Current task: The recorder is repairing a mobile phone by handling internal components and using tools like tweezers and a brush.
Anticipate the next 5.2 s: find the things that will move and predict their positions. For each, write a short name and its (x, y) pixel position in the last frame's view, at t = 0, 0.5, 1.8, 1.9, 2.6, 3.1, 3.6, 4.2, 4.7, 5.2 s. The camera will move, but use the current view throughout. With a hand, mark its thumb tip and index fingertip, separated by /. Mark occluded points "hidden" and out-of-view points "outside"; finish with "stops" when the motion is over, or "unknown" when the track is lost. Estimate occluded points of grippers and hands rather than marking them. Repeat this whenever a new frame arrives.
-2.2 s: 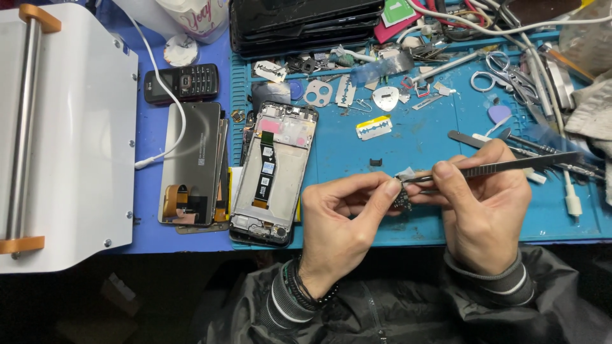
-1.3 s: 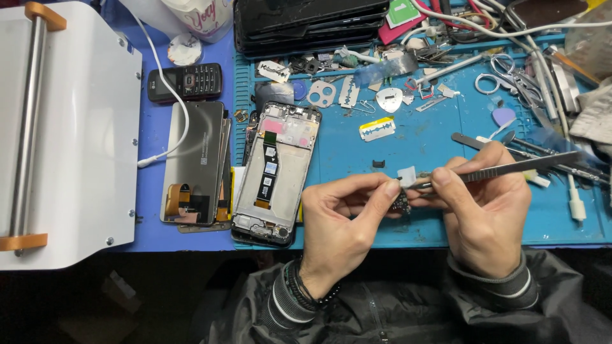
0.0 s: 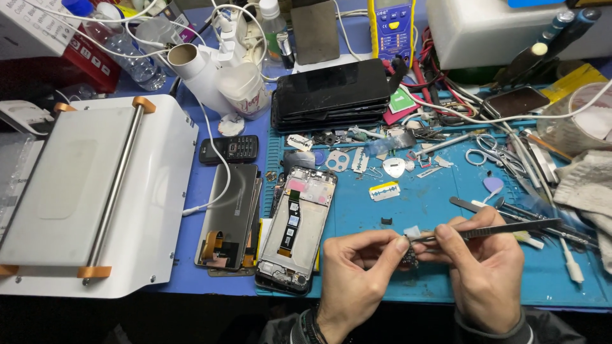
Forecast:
left hand: (403, 241)/(408, 240) (393, 235)/(398, 229) (396, 238)/(400, 233) (395, 237)/(399, 233) (396, 242)/(401, 239) (398, 241)/(402, 239) (400, 243)/(406, 240) (397, 241)/(402, 239) (401, 244)/(406, 244) (401, 245)/(405, 244)

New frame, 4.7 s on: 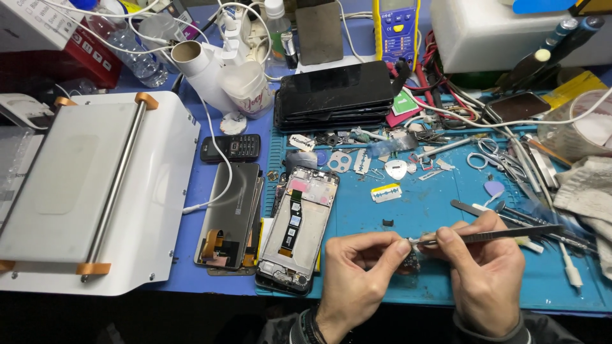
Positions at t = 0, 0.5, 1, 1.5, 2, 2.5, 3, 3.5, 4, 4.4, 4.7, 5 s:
metal tweezers: (488, 235) (488, 234) (486, 235) (487, 234) (489, 237) (488, 237) (489, 237) (486, 235) (487, 236) (504, 250) (459, 259) (481, 238)
small black circuit board: (410, 259) (410, 260) (405, 256) (412, 257) (410, 255) (407, 254) (410, 258) (411, 256) (407, 254) (400, 252) stops
small white wipe: (412, 242) (413, 244) (410, 242) (414, 243) (411, 245) (409, 245) (413, 247) (411, 246) (411, 246) (403, 241) (406, 241) (430, 237)
left hand: (403, 243)/(407, 243) (403, 244)/(407, 244) (402, 243)/(406, 243) (406, 246)/(409, 244) (403, 244)/(406, 240) (400, 244)/(403, 239) (403, 245)/(405, 241) (401, 246)/(405, 241) (398, 242)/(400, 237) stops
right hand: (445, 233)/(459, 234) (443, 233)/(457, 235) (443, 233)/(456, 237) (445, 232)/(461, 235) (440, 232)/(459, 236) (440, 232)/(460, 235) (442, 230)/(460, 232) (440, 231)/(458, 233) (440, 233)/(460, 235) (485, 227)/(467, 231) (414, 244)/(416, 228) (438, 233)/(441, 231)

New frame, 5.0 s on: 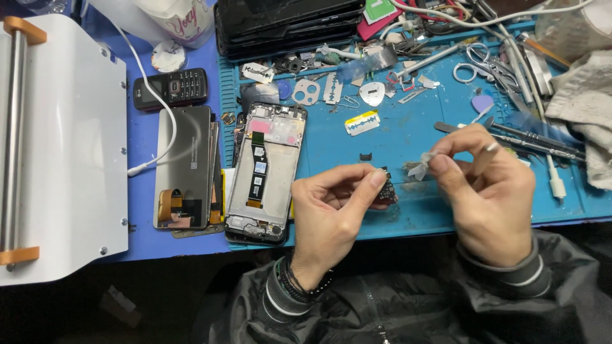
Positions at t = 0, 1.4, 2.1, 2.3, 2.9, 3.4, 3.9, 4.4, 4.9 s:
metal tweezers: (481, 162) (484, 128) stops
small black circuit board: (385, 188) (341, 174) (354, 168) (358, 167) (369, 162) (375, 159) (393, 163) (380, 171) (406, 172)
small white wipe: (421, 167) (466, 133) (468, 125) stops
small black rubber cap: (365, 157) (365, 157) (362, 155) (374, 142) (410, 138) (403, 148) (396, 158) (399, 167) (414, 152)
left hand: (378, 177)/(382, 172) (334, 151)/(349, 169) (348, 172)/(342, 171) (363, 170)/(355, 169) (373, 168)/(368, 152) (373, 163)/(365, 161) (390, 169)/(394, 154) (393, 168)/(390, 164) (401, 169)/(403, 158)
right hand: (430, 162)/(434, 160) (482, 133)/(480, 110) (372, 161)/(363, 145) (377, 156)/(382, 141) (422, 144)/(423, 133) (412, 158)/(416, 144) (411, 168)/(418, 149) (405, 175)/(409, 163) (427, 154)/(425, 149)

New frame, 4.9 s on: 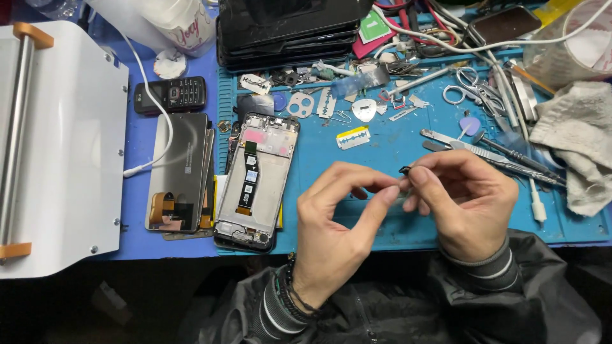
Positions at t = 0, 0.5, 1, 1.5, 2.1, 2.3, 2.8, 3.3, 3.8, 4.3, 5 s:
small black circuit board: (394, 192) (385, 186) (381, 185) (355, 178) (355, 178) (361, 176) (363, 181) (388, 192) (390, 191) (395, 193) (397, 193)
small black rubber cap: (405, 170) (393, 181) (392, 186) (394, 198) (396, 212) (404, 194) (398, 193) (412, 194) (407, 195) (405, 196) (406, 191)
left hand: (389, 189)/(391, 179) (392, 196)/(391, 173) (379, 194)/(383, 177) (375, 232)/(382, 214) (366, 220)/(379, 202) (362, 186)/(352, 165) (364, 189)/(355, 176) (389, 202)/(374, 186) (391, 206)/(376, 187) (396, 210)/(380, 190) (394, 210)/(379, 192)
right hand: (416, 174)/(414, 169) (400, 181)/(412, 173) (401, 182)/(415, 174) (405, 223)/(393, 210) (406, 217)/(407, 206) (412, 202)/(416, 191) (410, 198)/(413, 187) (425, 195)/(428, 186) (422, 193)/(425, 190) (416, 193)/(424, 191) (415, 195)/(421, 184)

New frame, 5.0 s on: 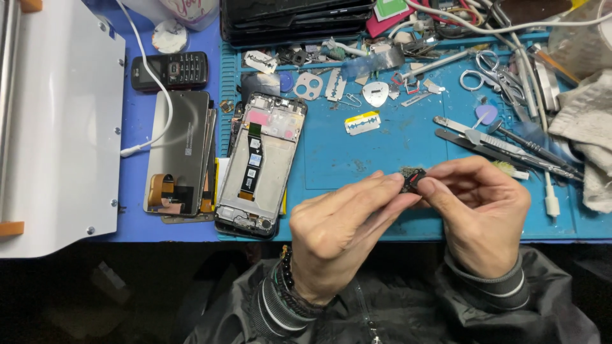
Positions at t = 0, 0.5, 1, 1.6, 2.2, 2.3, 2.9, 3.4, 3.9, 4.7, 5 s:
small black rubber cap: (419, 178) (412, 170) (410, 176) (412, 182) (406, 178) (405, 178) (409, 167) (414, 169) (406, 170) (407, 174) hidden
left hand: (408, 197)/(394, 178) (418, 202)/(404, 181) (405, 193)/(405, 176) (408, 197)/(408, 184) (403, 193)/(405, 182) (402, 192)/(404, 181) (400, 195)/(397, 170) (401, 190)/(402, 166) (399, 185)/(397, 169) (403, 188)/(397, 175) (406, 195)/(400, 183)
right hand: (427, 182)/(434, 171) (425, 182)/(428, 167) (422, 190)/(428, 173) (421, 192)/(420, 178) (419, 187)/(414, 179) (418, 185)/(414, 177) (422, 168)/(422, 165) (427, 169)/(424, 166) (420, 176)/(419, 171) (423, 179)/(417, 168) (417, 186)/(413, 177)

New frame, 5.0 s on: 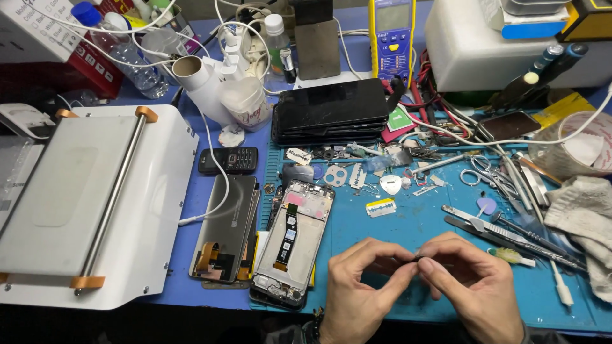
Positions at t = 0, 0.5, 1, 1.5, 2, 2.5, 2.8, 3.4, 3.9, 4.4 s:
small black circuit board: (415, 260) (414, 263) (414, 260) (415, 259) (415, 259) (414, 258) (413, 255) (407, 250) (414, 257) (415, 258)
left hand: (415, 268)/(409, 257) (415, 270)/(400, 239) (413, 267)/(412, 257) (409, 265)/(410, 257) (413, 266)/(411, 255) (411, 265)/(408, 259) (408, 260)/(405, 255) (404, 256)/(402, 244) (388, 243)/(394, 239) (403, 255)/(405, 247)
right hand: (426, 265)/(422, 256) (424, 267)/(423, 257) (424, 263)/(425, 253) (424, 263)/(425, 243) (425, 262)/(425, 252) (422, 262)/(422, 257) (422, 265)/(423, 246) (419, 271)/(420, 246) (427, 264)/(424, 254) (426, 262)/(425, 252)

